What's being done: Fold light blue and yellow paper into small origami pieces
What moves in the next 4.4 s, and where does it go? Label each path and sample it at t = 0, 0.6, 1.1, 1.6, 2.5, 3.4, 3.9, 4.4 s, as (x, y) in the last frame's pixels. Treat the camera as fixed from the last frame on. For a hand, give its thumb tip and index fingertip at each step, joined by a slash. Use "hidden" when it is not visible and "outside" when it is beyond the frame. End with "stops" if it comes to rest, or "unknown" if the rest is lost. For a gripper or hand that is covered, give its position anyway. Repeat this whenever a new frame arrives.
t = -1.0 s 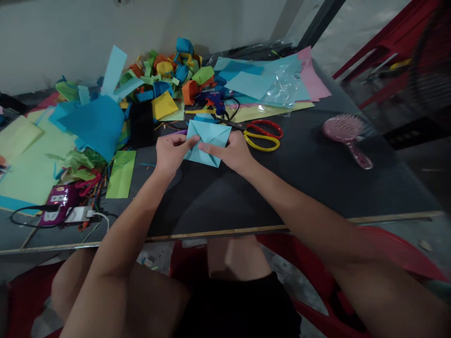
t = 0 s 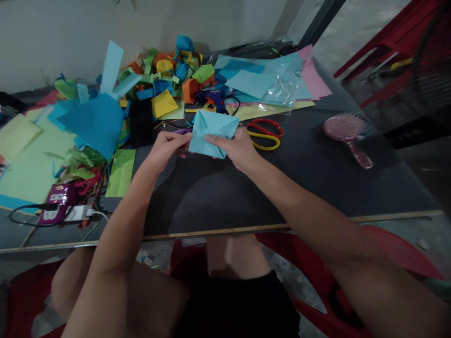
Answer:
left hand: (197, 134)/(192, 148) (198, 144)/(193, 151) (200, 146)/(190, 154) (196, 144)/(190, 149) (193, 138)/(191, 145) (196, 136)/(194, 143) (196, 133)/(195, 134) (195, 130)/(192, 137)
right hand: (203, 138)/(208, 138) (203, 135)/(208, 135) (204, 136)/(210, 134) (204, 137)/(209, 131) (204, 140)/(206, 132) (205, 144)/(207, 132) (205, 144)/(206, 131) (201, 149)/(202, 134)

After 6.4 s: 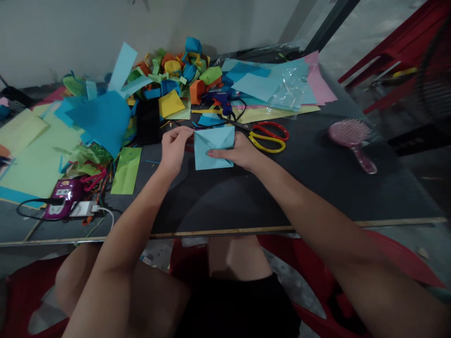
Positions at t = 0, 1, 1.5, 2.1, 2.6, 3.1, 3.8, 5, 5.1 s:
light blue folded origami paper: (214, 147) (211, 143) (210, 149) (211, 132) (212, 133) (218, 132) (221, 129) (217, 122) (217, 122)
left hand: (197, 127)/(192, 141) (205, 135)/(202, 138) (209, 145)/(206, 143) (208, 135)/(204, 135) (210, 136)/(207, 139) (214, 138)/(207, 144) (217, 155)/(210, 147) (212, 137)/(204, 150) (213, 137)/(204, 151)
right hand: (206, 155)/(206, 141) (207, 150)/(210, 147) (205, 158)/(212, 156) (208, 139)/(213, 142) (210, 139)/(215, 142) (211, 136)/(217, 141) stops

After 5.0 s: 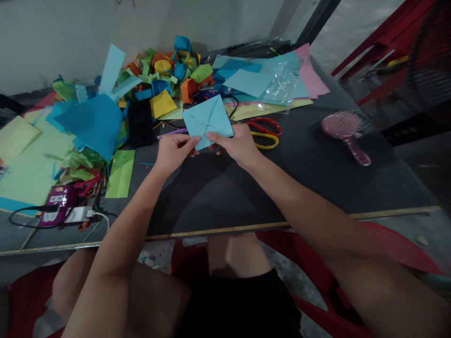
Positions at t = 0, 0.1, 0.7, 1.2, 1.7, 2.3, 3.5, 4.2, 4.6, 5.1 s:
light blue folded origami paper: (208, 122) (208, 122) (204, 127) (204, 135) (204, 147) (194, 142) (200, 148) (196, 147) (190, 136) (193, 133)
left hand: (204, 138)/(197, 151) (204, 138)/(196, 151) (202, 136)/(200, 145) (203, 141)/(200, 142) (188, 137)/(194, 142) (197, 141)/(186, 128) (205, 139)/(197, 137) (193, 131)/(189, 140) (194, 133)/(187, 149) (195, 131)/(189, 148)
right hand: (204, 133)/(209, 139) (204, 133)/(209, 139) (205, 129)/(210, 138) (204, 135)/(207, 142) (210, 144)/(207, 142) (197, 148)/(200, 149) (202, 135)/(203, 136) (190, 155)/(200, 158) (191, 153)/(197, 151) (189, 153)/(197, 154)

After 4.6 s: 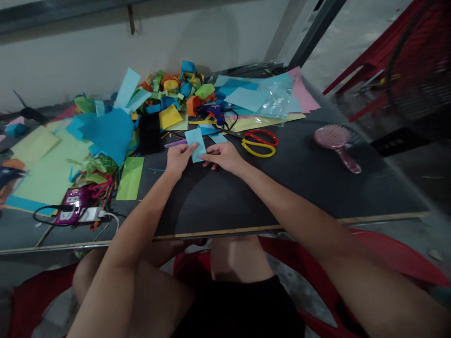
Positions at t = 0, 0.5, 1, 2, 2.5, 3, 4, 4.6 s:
light blue folded origami paper: (196, 145) (198, 142) (202, 140) (202, 145) (204, 152) (203, 147) (206, 145) (206, 148)
left hand: (200, 142)/(192, 157) (200, 141)/(194, 155) (206, 142)/(200, 154) (201, 143)/(199, 153) (203, 148)/(202, 147) (205, 148)/(201, 137) (203, 143)/(204, 144) (207, 149)/(206, 144)
right hand: (196, 160)/(202, 158) (195, 160)/(202, 161) (195, 160)/(203, 162) (200, 146)/(206, 151) (208, 147)/(207, 146) (203, 149)/(207, 146) (209, 146)/(206, 142) (210, 141)/(211, 146)

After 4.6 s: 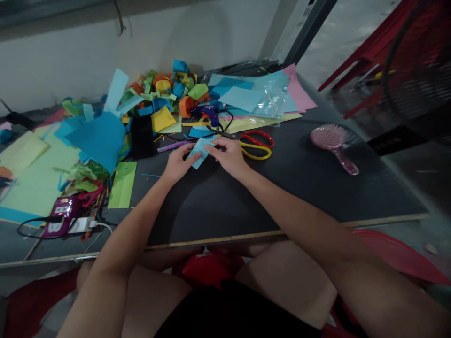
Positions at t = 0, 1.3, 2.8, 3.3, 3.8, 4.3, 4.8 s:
light blue folded origami paper: (200, 152) (202, 149) (199, 152) (199, 150) (195, 157) (193, 149) (195, 144)
left hand: (201, 153)/(200, 147) (200, 150)/(200, 155) (198, 153)/(193, 163) (190, 143)/(189, 153) (183, 141)/(182, 157) (186, 140)/(189, 146) (197, 148)/(196, 156)
right hand: (203, 146)/(205, 149) (211, 140)/(209, 142) (207, 144)/(207, 147) (208, 143)/(206, 146) (201, 154)/(208, 162) (198, 157)/(201, 164) (199, 153)/(201, 162)

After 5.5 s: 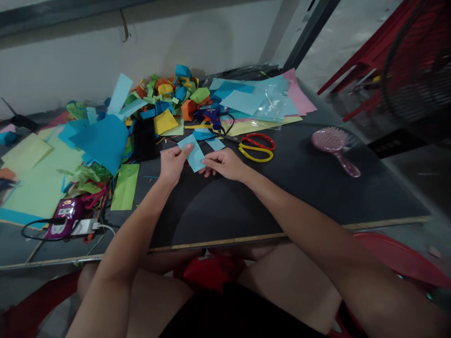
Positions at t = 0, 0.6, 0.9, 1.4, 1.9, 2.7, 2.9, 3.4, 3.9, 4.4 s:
light blue folded origami paper: (193, 153) (193, 154) (194, 153) (194, 153) (196, 150) (200, 148) (201, 146) (200, 150) (201, 150) (204, 160)
left hand: (195, 145)/(192, 154) (174, 133)/(181, 143) (189, 145)/(186, 156) (189, 144)/(187, 151) (195, 149)/(192, 144) (200, 155)/(196, 139) (200, 154)/(196, 141) (194, 147)/(194, 147) (204, 151)/(200, 162) (209, 162)/(202, 171)
right hand: (199, 162)/(200, 170) (199, 162)/(201, 170) (199, 162)/(200, 170) (199, 164)/(200, 170) (200, 160)/(203, 166) (203, 155)/(202, 156) (203, 153)/(204, 157) (204, 150)/(207, 140) (205, 151)/(205, 159) (205, 156)/(207, 161)

